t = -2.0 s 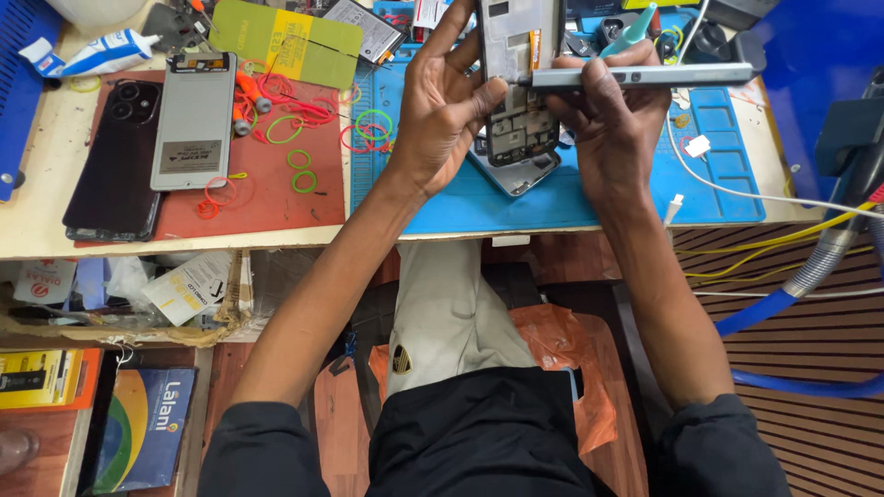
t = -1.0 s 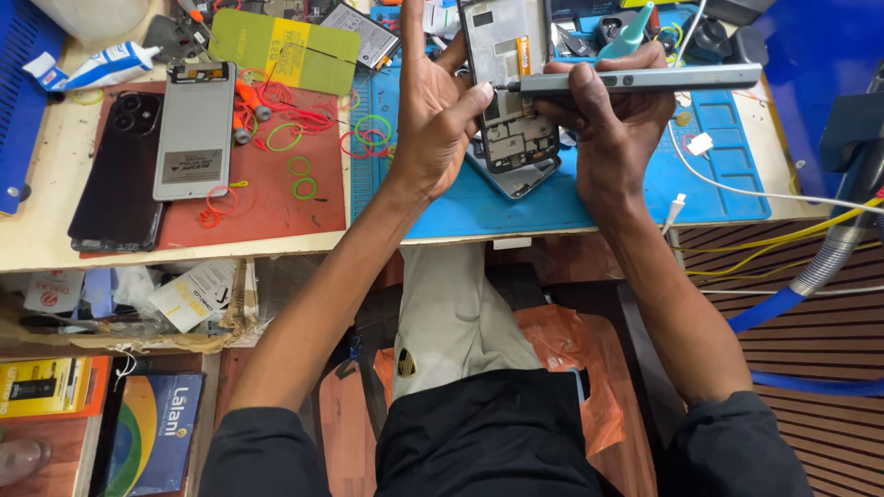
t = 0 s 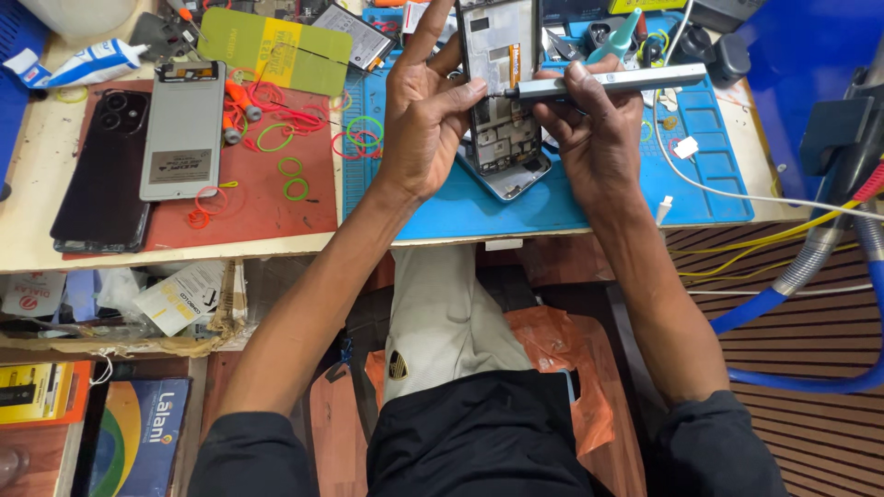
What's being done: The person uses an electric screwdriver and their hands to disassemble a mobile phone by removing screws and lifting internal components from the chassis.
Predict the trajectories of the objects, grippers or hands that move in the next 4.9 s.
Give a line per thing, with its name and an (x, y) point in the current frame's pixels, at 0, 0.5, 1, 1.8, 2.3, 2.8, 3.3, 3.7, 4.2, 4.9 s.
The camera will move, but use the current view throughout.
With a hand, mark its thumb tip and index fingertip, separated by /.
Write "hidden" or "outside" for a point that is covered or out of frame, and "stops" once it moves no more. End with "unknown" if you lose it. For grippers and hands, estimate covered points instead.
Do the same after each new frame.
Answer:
opened phone chassis: (503, 80) (504, 77) (497, 77) (498, 89) (510, 78) (515, 77) (515, 72) (516, 72) (520, 73) (529, 78)
grey electric screwdriver: (608, 83) (616, 82) (624, 81) (678, 83) (667, 80) (642, 94) (640, 82) (642, 79) (643, 79) (667, 132)
left hand: (481, 90)/outside (478, 91)/outside (463, 54)/(456, 1) (470, 62)/(487, 54) (475, 90)/(490, 24) (491, 95)/(487, 18) (495, 88)/(489, 22) (496, 89)/(493, 25) (500, 92)/(496, 23) (500, 92)/(490, 15)
right hand: (578, 69)/(584, 79) (580, 70)/(589, 75) (581, 77)/(604, 62) (642, 96)/(682, 55) (614, 81)/(666, 54) (592, 84)/(634, 78) (603, 69)/(628, 67) (603, 67)/(629, 64) (607, 67)/(632, 67) (625, 134)/(673, 95)

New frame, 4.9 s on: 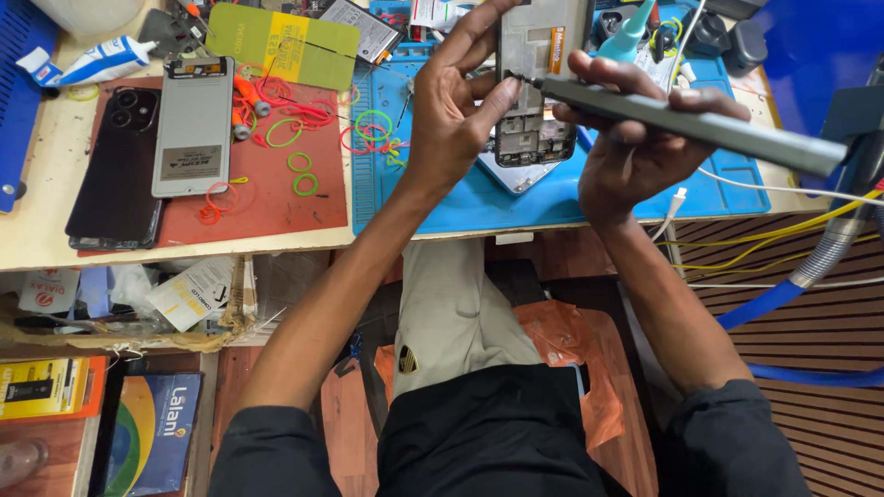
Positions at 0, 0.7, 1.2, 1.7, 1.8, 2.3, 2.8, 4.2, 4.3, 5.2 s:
opened phone chassis: (540, 69) (466, 63) (477, 58) (478, 66) (479, 67) (493, 67) (438, 52) (467, 152) stops
grey electric screwdriver: (684, 123) (583, 37) (539, 78) hidden hidden hidden (529, 57) (523, 58) (494, 55) (438, 56)
left hand: (510, 84)/(500, 5) (420, 27)/(425, 0) (423, 31)/outside (432, 30)/outside (433, 30)/outside (495, 46)/(491, 15) (404, 7)/(400, 30) (541, 44)/(563, 51) (500, 31)/(515, 40) (439, 36)/(462, 54)
right hand: (641, 126)/(691, 84) (578, 72)/(591, 46) (545, 103)/(565, 94) (490, 73)/(487, 41) (492, 76)/(491, 50) (511, 75)/(516, 76) (524, 95)/(528, 96) (533, 84)/(553, 48) (549, 68)/(550, 40) (530, 90)/(546, 75)

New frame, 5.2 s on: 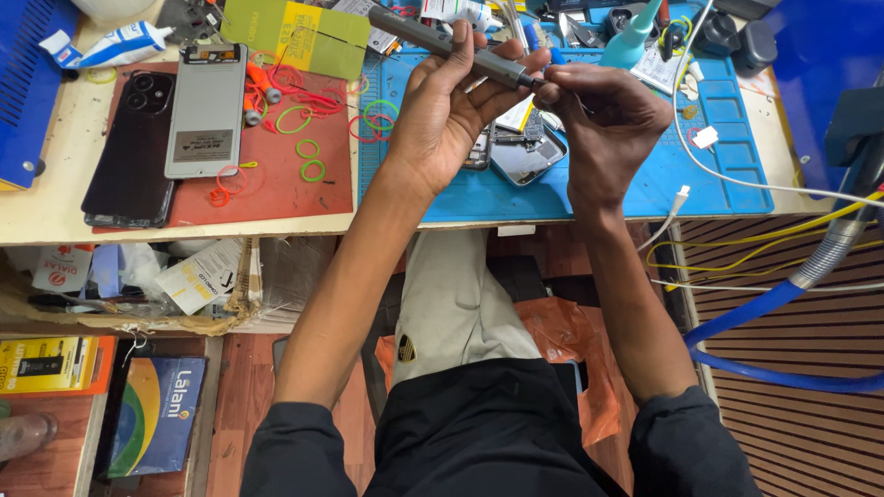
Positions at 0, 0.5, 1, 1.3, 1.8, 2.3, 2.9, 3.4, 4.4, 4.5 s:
opened phone chassis: (477, 141) (477, 141) (477, 141) (462, 103) (489, 82) (506, 60) (498, 71) (494, 80) (504, 87) (503, 87)
grey electric screwdriver: (453, 48) (455, 44) (536, 39) (565, 57) hidden hidden hidden hidden hidden hidden
left hand: (455, 28)/(477, 47) (471, 31)/(486, 51) (519, 27)/(506, 15) (455, 91)/(424, 72) (478, 93)/(473, 59) outside (480, 8)/outside (476, 9)/outside (481, 14)/(525, 40) (479, 17)/(522, 42)
right hand: (543, 85)/(560, 71) (550, 79)/(559, 76) (546, 82)/(552, 49) (584, 105)/(604, 95) (538, 96)/(543, 85) (513, 48)/(510, 27) (505, 58)/(519, 58) (496, 73)/(511, 64) (487, 93)/(498, 80) (487, 94)/(499, 83)

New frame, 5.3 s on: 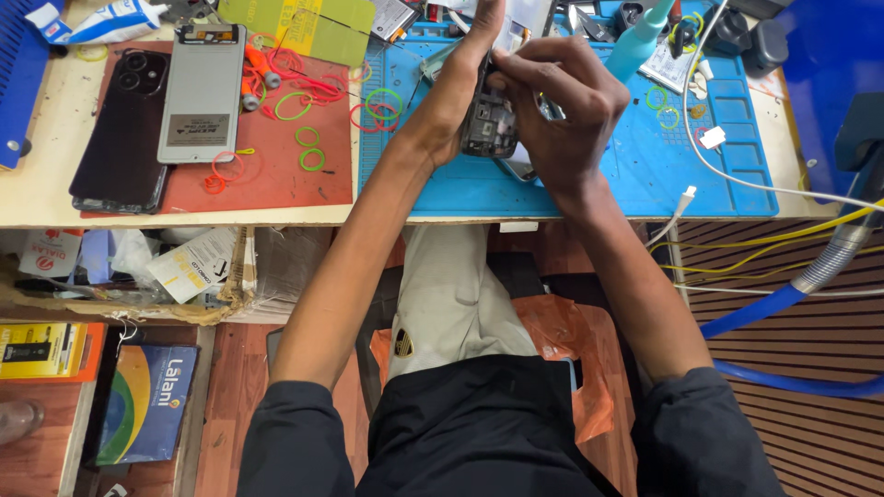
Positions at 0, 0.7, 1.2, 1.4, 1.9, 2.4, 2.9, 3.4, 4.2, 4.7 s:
opened phone chassis: (503, 72) (521, 78) (520, 80) (521, 79) (523, 76) (523, 78) (522, 78) (519, 75) (473, 48) (477, 20)
left hand: (489, 4)/(536, 37) (501, 8)/outside (505, 8)/(547, 10) (499, 7)/outside (496, 11)/outside (497, 10)/outside (497, 4)/outside outside/(571, 40) outside (355, 4)/outside
right hand: (503, 69)/(501, 50) (512, 89)/(512, 72) (511, 96)/(511, 84) (507, 99)/(509, 87) (512, 105)/(511, 91) (518, 109)/(513, 96) (520, 112)/(513, 95) (597, 38)/(596, 24) (561, 73)/(591, 78) (569, 26)/(550, 12)

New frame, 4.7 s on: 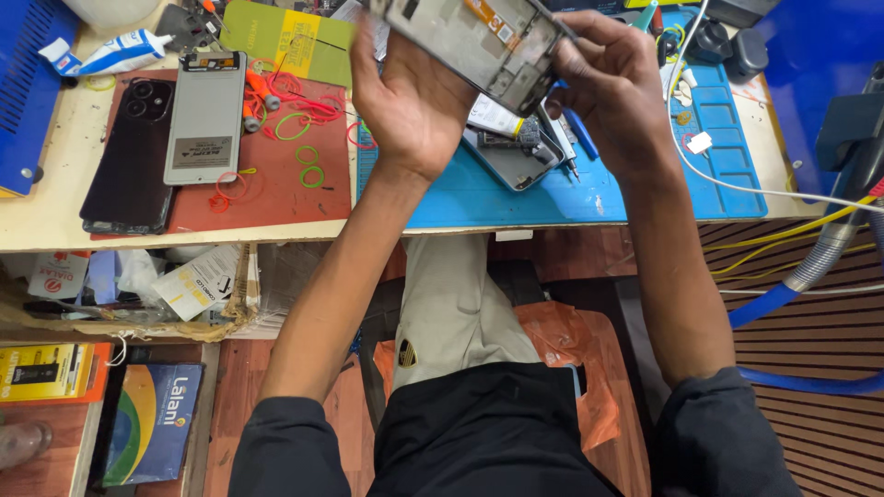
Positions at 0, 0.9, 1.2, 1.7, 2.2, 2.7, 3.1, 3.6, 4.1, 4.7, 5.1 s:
opened phone chassis: (472, 39) (491, 86) (496, 88) (499, 92) (489, 75) (493, 74) (477, 72) (505, 65) (502, 66) (477, 76) (466, 88)
left hand: (358, 27)/outside (441, 23)/(519, 33) (449, 27)/(513, 35) (458, 29)/(513, 33) (431, 17)/(506, 22) (434, 22)/(495, 20) (420, 20)/(471, 12) (461, 34)/(493, 27) (475, 35)/(501, 26) (474, 42)/(442, 4) (445, 29)/(443, 16)
right hand: (560, 42)/(542, 30) (540, 49)/(539, 37) (529, 62)/(527, 29) (513, 68)/(516, 47) (510, 128)/(516, 118) (508, 105)/(509, 74) (484, 172)/(488, 88) (492, 130)/(519, 58) (485, 132)/(514, 56) (536, 155)/(533, 67) (643, 40)/(612, 67)

